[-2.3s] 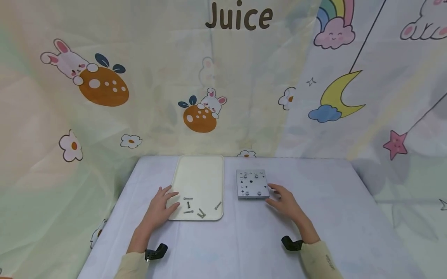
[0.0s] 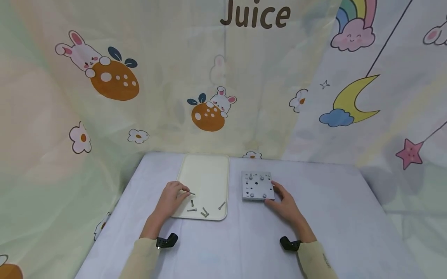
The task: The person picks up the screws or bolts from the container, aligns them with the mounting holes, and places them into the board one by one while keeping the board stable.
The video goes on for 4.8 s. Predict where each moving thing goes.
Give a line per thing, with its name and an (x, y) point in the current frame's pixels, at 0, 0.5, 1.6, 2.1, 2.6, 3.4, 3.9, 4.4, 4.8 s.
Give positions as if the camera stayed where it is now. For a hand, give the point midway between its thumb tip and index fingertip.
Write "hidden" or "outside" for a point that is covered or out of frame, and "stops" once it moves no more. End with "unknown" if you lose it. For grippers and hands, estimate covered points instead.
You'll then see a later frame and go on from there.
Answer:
silver screw: (191, 193) (212, 186) (245, 186) (248, 187) hidden hidden hidden hidden hidden
silver screw: (192, 203) (192, 203) (192, 203) (192, 203) (192, 203) (192, 203) (192, 201) (197, 199) (201, 198)
left hand: (190, 195) (211, 186) (246, 188) (250, 190) (246, 191) (193, 198) (194, 203) (200, 204) (203, 204)

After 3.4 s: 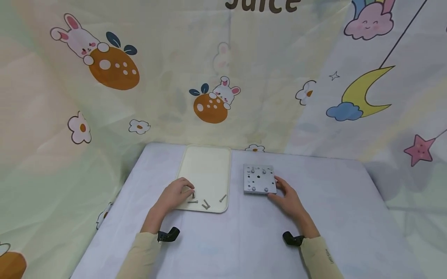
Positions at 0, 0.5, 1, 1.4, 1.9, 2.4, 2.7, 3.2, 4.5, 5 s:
silver screw: (193, 195) (194, 194) (198, 193) (202, 192) (218, 189) (238, 179) (247, 176) (251, 173) stops
left hand: (195, 191) (195, 196) (201, 197) (204, 197) (220, 189) (240, 180) (248, 176) (253, 174) (261, 178) (260, 177)

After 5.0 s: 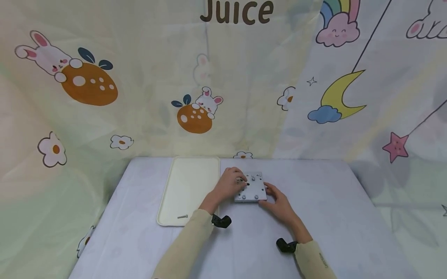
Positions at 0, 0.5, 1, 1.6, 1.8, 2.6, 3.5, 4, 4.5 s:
silver screw: (182, 216) (182, 216) (182, 216) (182, 216) (182, 216) (182, 216) (182, 216) (182, 212) (187, 207)
left hand: (248, 184) (241, 178) (240, 181) (241, 182) (241, 182) (231, 191) (187, 214) (188, 216) (193, 211)

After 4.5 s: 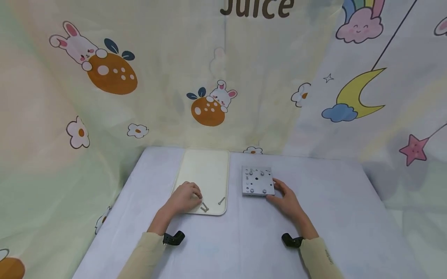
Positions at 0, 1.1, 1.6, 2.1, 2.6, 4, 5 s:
silver screw: (198, 197) (238, 169) (245, 167) (248, 167) stops
left hand: (203, 202) (241, 167) (247, 164) (251, 166) (250, 167) (219, 199) (210, 212)

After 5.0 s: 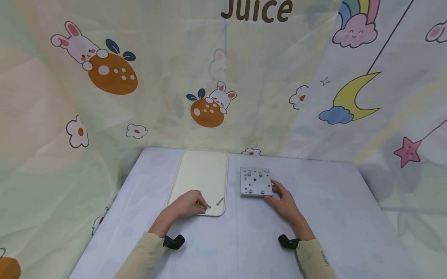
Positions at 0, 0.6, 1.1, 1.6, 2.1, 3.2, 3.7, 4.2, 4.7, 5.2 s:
silver screw: (203, 207) (206, 201) (221, 187) (244, 174) (252, 172) (255, 170) hidden hidden hidden hidden
left hand: (208, 212) (209, 205) (224, 188) (245, 174) (255, 171) (258, 170) (247, 169) (218, 184) (204, 204) (208, 212)

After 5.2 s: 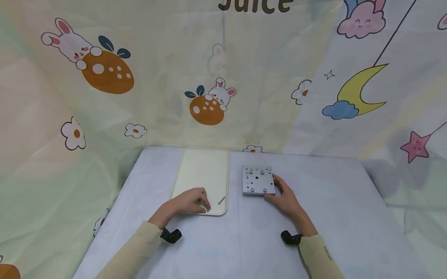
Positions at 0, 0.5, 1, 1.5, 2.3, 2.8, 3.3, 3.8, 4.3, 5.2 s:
silver screw: (207, 208) (210, 206) (217, 200) (238, 181) (253, 178) (254, 178) (251, 179) stops
left hand: (209, 213) (214, 212) (219, 199) (240, 181) (256, 177) (256, 177) (253, 178) (233, 193) (223, 202) (219, 203)

